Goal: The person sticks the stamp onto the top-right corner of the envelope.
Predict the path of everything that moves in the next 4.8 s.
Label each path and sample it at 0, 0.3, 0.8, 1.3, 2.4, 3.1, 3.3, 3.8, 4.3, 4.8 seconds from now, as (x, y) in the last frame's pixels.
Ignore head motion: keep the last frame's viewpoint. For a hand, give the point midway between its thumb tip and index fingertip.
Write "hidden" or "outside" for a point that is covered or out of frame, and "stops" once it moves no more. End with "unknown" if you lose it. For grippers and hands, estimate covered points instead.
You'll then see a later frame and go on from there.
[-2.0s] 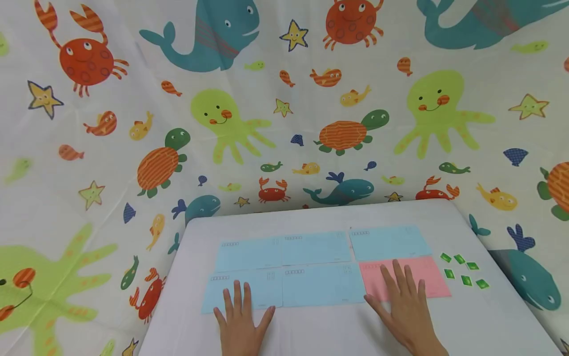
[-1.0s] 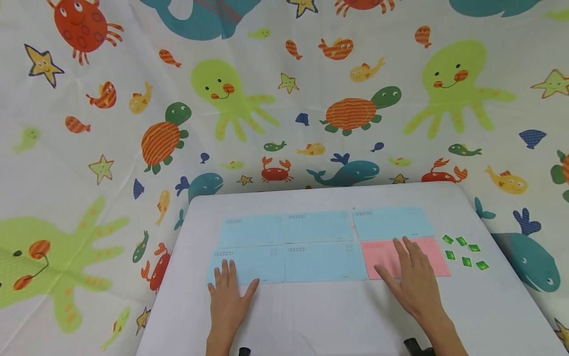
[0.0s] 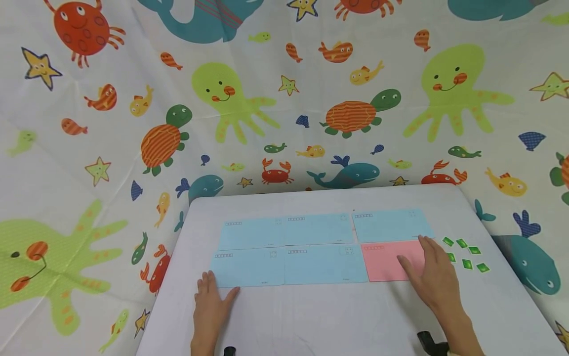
right hand: (407, 248) (415, 248) (428, 246) (449, 247) (458, 250) (466, 251) (465, 255) (455, 258) (451, 262) (453, 263)

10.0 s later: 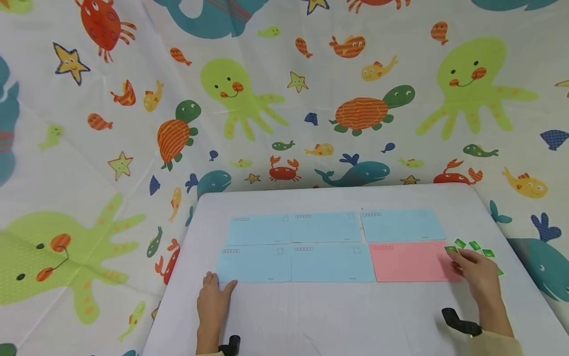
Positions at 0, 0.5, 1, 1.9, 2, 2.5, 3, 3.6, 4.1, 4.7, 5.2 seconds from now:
small green stamp: (451, 250) (443, 247) (429, 251) (408, 245) (404, 244) (386, 243) (371, 243) (356, 243) (341, 243) (325, 243) (315, 244)
right hand: (453, 251) (442, 249) (429, 249) (409, 244) (406, 243) (386, 242) (372, 243) (356, 242) (340, 243) (325, 242) (312, 243)

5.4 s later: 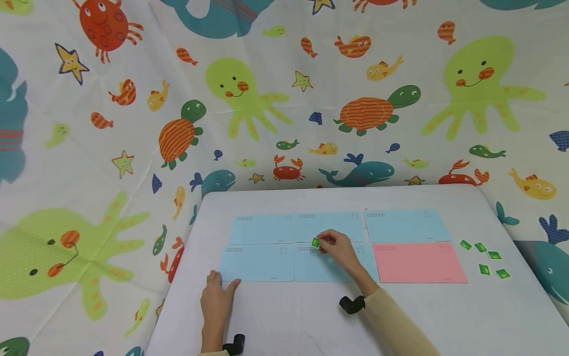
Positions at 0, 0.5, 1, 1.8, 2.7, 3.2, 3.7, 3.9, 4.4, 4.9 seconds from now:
small green stamp: (316, 242) (306, 242) (298, 241) (284, 247) (277, 251) stops
right hand: (313, 241) (303, 241) (295, 240) (281, 246) (273, 249) stops

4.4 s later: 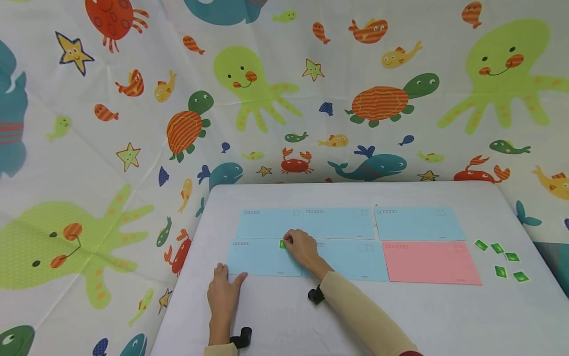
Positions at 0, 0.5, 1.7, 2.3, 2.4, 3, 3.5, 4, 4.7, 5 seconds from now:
right hand: (280, 242) (279, 243) (282, 246) (290, 246) (293, 246) (306, 249) (324, 248) (346, 248) (382, 245) (398, 246)

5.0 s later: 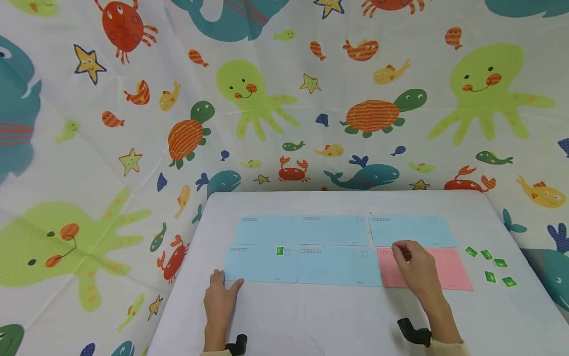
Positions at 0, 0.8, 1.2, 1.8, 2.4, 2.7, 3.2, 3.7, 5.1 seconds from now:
left hand: (224, 279) (225, 280) (228, 277) (255, 268) (272, 267) (280, 268) (289, 270) (294, 272) (299, 276)
right hand: (392, 250) (421, 252) (426, 253) (433, 251) (433, 250) (434, 251) (435, 253) (439, 254) (462, 253)

